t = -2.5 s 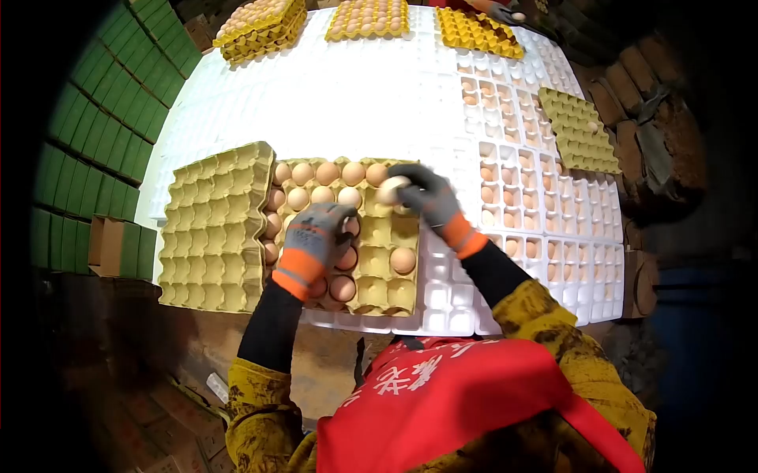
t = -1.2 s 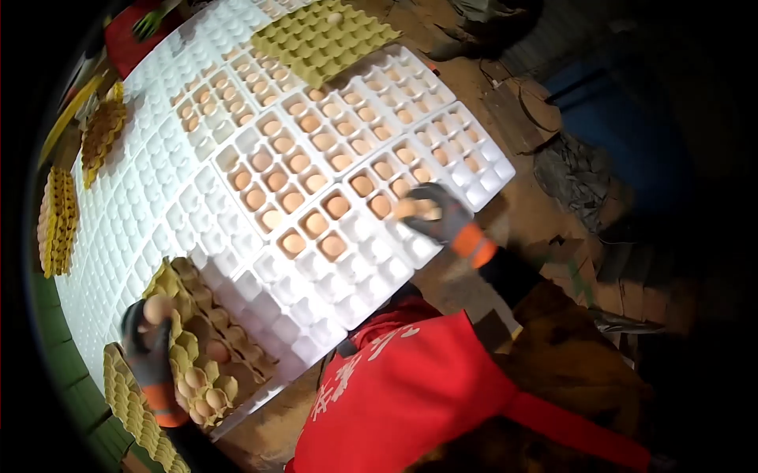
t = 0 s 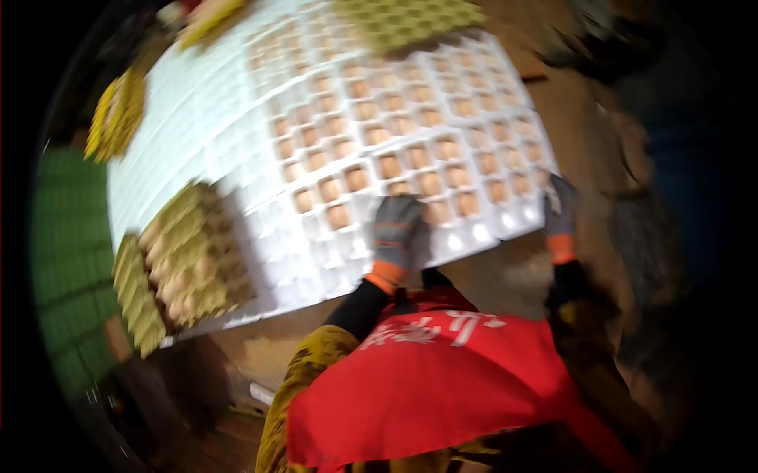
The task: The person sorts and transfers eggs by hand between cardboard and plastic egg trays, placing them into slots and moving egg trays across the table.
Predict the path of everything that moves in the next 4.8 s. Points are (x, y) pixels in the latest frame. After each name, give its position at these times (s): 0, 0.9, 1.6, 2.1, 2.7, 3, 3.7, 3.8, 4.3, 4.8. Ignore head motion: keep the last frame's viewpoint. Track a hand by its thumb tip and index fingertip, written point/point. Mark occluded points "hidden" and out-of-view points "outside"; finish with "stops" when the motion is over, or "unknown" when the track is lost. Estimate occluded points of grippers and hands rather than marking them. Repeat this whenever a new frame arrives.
handful of brown eggs: hidden (154, 269) (140, 247) (148, 254) (494, 275) (515, 224) (517, 217) (517, 217) hidden hidden
handful of brown eggs: hidden (161, 328) (153, 309) (153, 289) (381, 277) (445, 244) (423, 250) (423, 250) hidden hidden
left hand: (423, 225)/(423, 203) (169, 330)/(155, 315) (168, 321)/(157, 303) (171, 296)/(166, 289) (385, 296)/(382, 263) (448, 263)/(447, 234) (405, 275)/(403, 243) (417, 276)/(422, 253) (346, 270)/(332, 239) (181, 348)/(169, 344)
right hand: (548, 197)/(552, 179) (149, 265)/(152, 261) (133, 252)/(138, 242) (152, 263)/(145, 244) (480, 282)/(497, 264) (508, 234)/(523, 216) (464, 247)/(459, 224) (465, 247)/(458, 224) (448, 225)/(443, 204) (164, 215)/(166, 180)

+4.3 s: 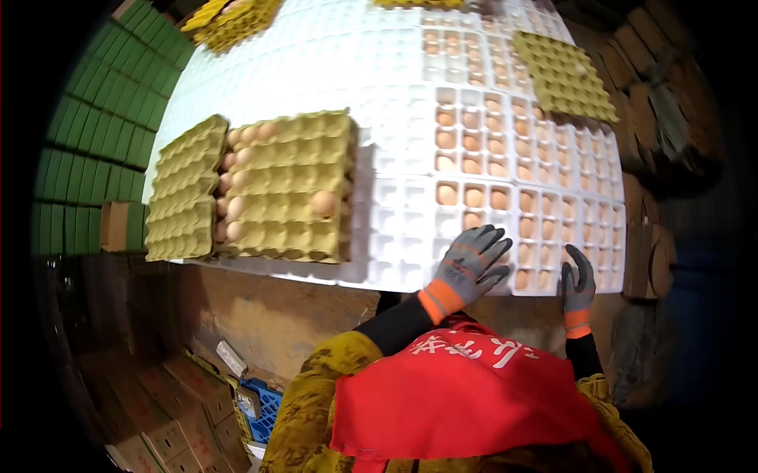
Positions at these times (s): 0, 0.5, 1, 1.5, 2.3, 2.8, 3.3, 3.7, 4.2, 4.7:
olive cardboard egg tray: (185, 193) (185, 193) (183, 202) (139, 175) (163, 184) stops
handful of pale eggs: hidden (237, 221) (237, 221) (237, 221) (236, 210) (236, 197) (235, 173) (239, 188) (511, 280) (499, 252)
handful of brown eggs: hidden hidden hidden (221, 221) (227, 210) (222, 209) (237, 183) (228, 184) (412, 272) (449, 278)
left hand: (501, 269)/(507, 239) (229, 276)/(212, 264) (183, 250)/(184, 246) (134, 219)/(132, 213) (216, 248)/(217, 227) (203, 217)/(198, 195) (212, 195)/(211, 170) (220, 194)/(222, 171) (419, 289)/(425, 257) (455, 286)/(461, 262)
right hand: (566, 265)/(569, 249) (312, 121)/(338, 89) (227, 188)/(222, 151) (327, 175)/(336, 143) (231, 243)/(229, 228) (228, 225)/(228, 203) (225, 185)/(228, 169) (226, 213)/(239, 182) (499, 292)/(514, 273) (488, 249)/(486, 229)

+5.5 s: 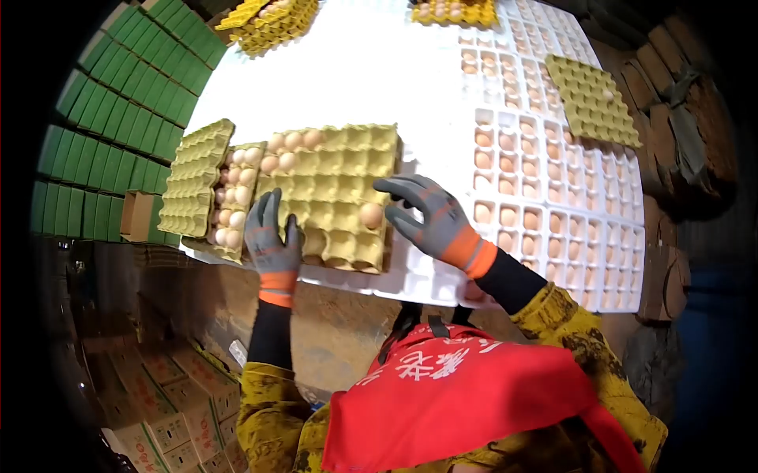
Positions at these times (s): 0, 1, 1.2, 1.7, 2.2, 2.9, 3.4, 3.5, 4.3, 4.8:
brown egg: (371, 215) (371, 215) (371, 215) (371, 215) (371, 215) (371, 215) (367, 221) (372, 213) (602, 132) (602, 132)
handful of pale eggs: (302, 140) (281, 115) (266, 139) (498, 170) (483, 215) hidden hidden hidden hidden hidden
handful of brown eggs: (271, 163) (270, 165) (250, 163) (393, 250) (445, 257) (452, 210) (452, 210) (452, 210) (452, 210) hidden
left hand: (291, 218)/(278, 192) (266, 176)/(269, 160) (250, 167)/(246, 148) (396, 253)/(394, 216) (451, 263)/(450, 236) (320, 259)/(306, 239) (287, 215)/(271, 193) (291, 211)/(278, 189) (252, 212)/(237, 199) (264, 209)/(242, 194)
right hand: (389, 214)/(382, 187) (281, 114)/(282, 104) (268, 148)/(276, 127) (487, 180)/(502, 162) (469, 215)/(461, 202) (429, 190)/(426, 174) (362, 236)/(365, 205) (366, 226)/(378, 191) (571, 129)/(578, 119) (366, 221)/(381, 197)

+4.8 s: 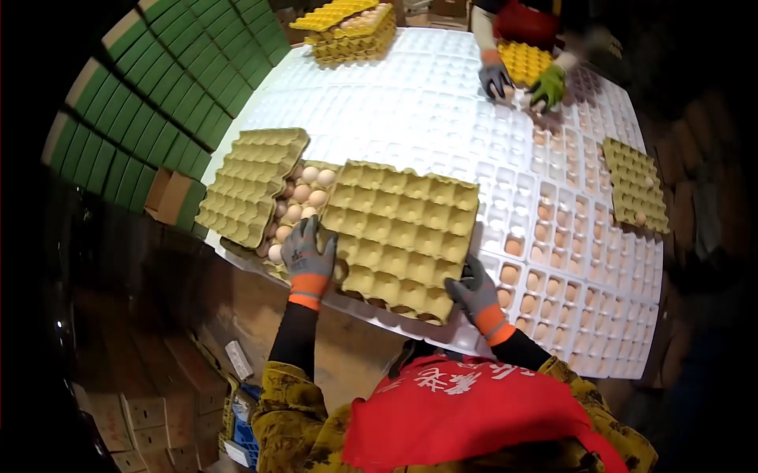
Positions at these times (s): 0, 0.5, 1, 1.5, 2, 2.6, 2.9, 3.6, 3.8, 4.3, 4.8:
olive cardboard egg tray: (397, 239) (244, 156) (249, 179) stops
olive cardboard tray of eggs: hidden (392, 243) (392, 243) (405, 244) (400, 241) (506, 276) (595, 296) (580, 292) stops
handful of brown eggs: hidden hidden hidden hidden hidden hidden (603, 351) (603, 344) (641, 336) (642, 323) (626, 282)
handful of brown eggs: hidden hidden hidden hidden hidden hidden (559, 343) (567, 337) (571, 332) (580, 315) (583, 292)
left hand: (334, 238)/(312, 216) (202, 230)/(213, 212) (237, 223)/(225, 221) (354, 234)/(335, 217) (350, 222)/(350, 220) (445, 273)/(445, 264) (571, 302)/(568, 285) (566, 348)/(579, 330) (582, 341)/(591, 327) (594, 323)/(600, 303) (587, 309)/(593, 283)
right hand: (446, 278)/(456, 255) (439, 188)/(436, 157) (446, 252)/(452, 231) (452, 250)/(460, 239) (449, 250)/(461, 243) (556, 298)/(559, 279) (640, 301)/(636, 292) (600, 354)/(606, 336) (648, 340)/(644, 324) (639, 328)/(641, 306) (625, 290)/(629, 272)

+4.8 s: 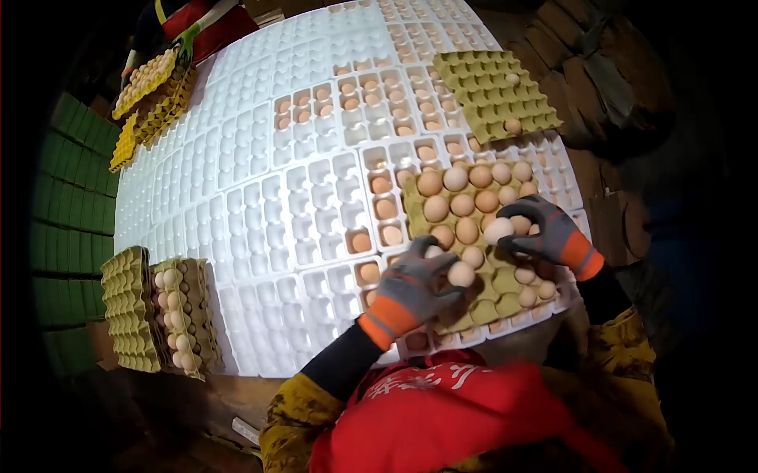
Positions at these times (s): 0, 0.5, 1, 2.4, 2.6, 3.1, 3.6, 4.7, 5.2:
handful of brown eggs: (507, 228) (322, 120) (323, 126) hidden hidden hidden hidden hidden hidden
handful of brown eggs: (450, 266) (303, 131) (306, 135) hidden hidden hidden hidden hidden hidden
handful of brown eggs: hidden hidden hidden (490, 230) (520, 218) (449, 163) (320, 141) hidden hidden
handful of brown eggs: hidden hidden hidden (422, 255) (402, 237) (337, 204) (301, 149) hidden hidden
handful of brown eggs: hidden hidden hidden hidden hidden hidden hidden (535, 264) (554, 291)
left hand: (456, 294)/(451, 257) (299, 136)/(290, 124) (265, 140)/(266, 125) (417, 255)/(419, 228) (425, 248)/(415, 219) (350, 215)/(334, 194) (298, 152)/(294, 142) (324, 174)/(329, 158) (533, 311)/(536, 295)
right hand: (505, 244)/(505, 216) (318, 123)/(321, 107) (366, 109)/(360, 93) (485, 237)/(490, 212) (520, 230)/(507, 201) (447, 178)/(447, 155) (329, 133)/(328, 119) (543, 199)/(542, 179) (545, 304)/(549, 279)

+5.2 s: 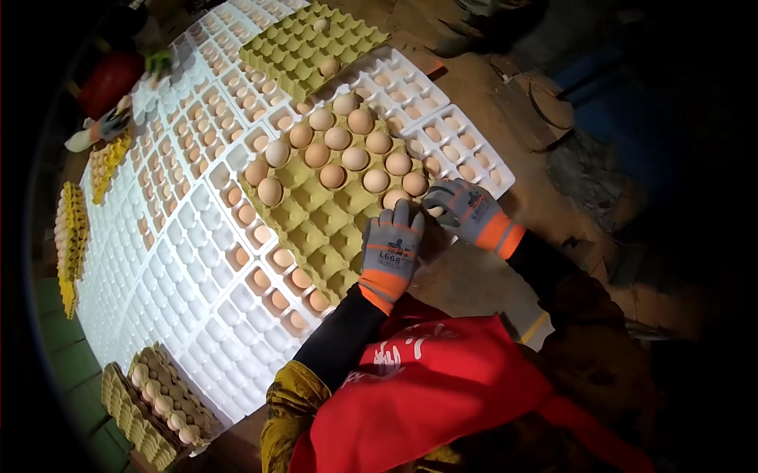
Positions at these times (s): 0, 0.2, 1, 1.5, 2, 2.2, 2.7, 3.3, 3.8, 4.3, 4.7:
handful of brown eggs: (436, 206) (461, 181) (447, 152) (391, 116) (337, 122) (370, 128) (210, 168) (201, 200) (201, 200) hidden hidden
handful of brown eggs: (400, 203) (407, 213) (370, 178) (351, 169) (322, 193) (343, 168) (198, 219) (181, 226) (181, 226) hidden hidden
brown egg: (270, 190) (270, 190) (270, 190) (270, 190) (270, 190) (270, 190) (270, 190) (270, 190) (270, 190) (267, 192) (333, 174)
brown egg: hidden hidden hidden hidden hidden hidden hidden hidden (344, 144) (379, 141) (354, 157)
left hand: (420, 239)/(414, 220) (415, 233)/(408, 213) (370, 177)/(373, 153) (348, 190)/(339, 177) (321, 214)/(309, 185) (346, 197)/(339, 182) (198, 230)/(186, 222) (147, 238)/(137, 227) (199, 231)/(188, 213) (269, 195)/(258, 179) (338, 184)/(326, 163)
right hand: (439, 223)/(427, 195) (464, 188)/(453, 170) (448, 156)/(429, 130) (391, 117)/(384, 102) (338, 122)/(338, 107) (368, 133)/(366, 119) (203, 185)/(199, 159) (208, 163)/(202, 155) (338, 120)/(329, 106) (390, 153)/(367, 134) (360, 168)/(344, 147)

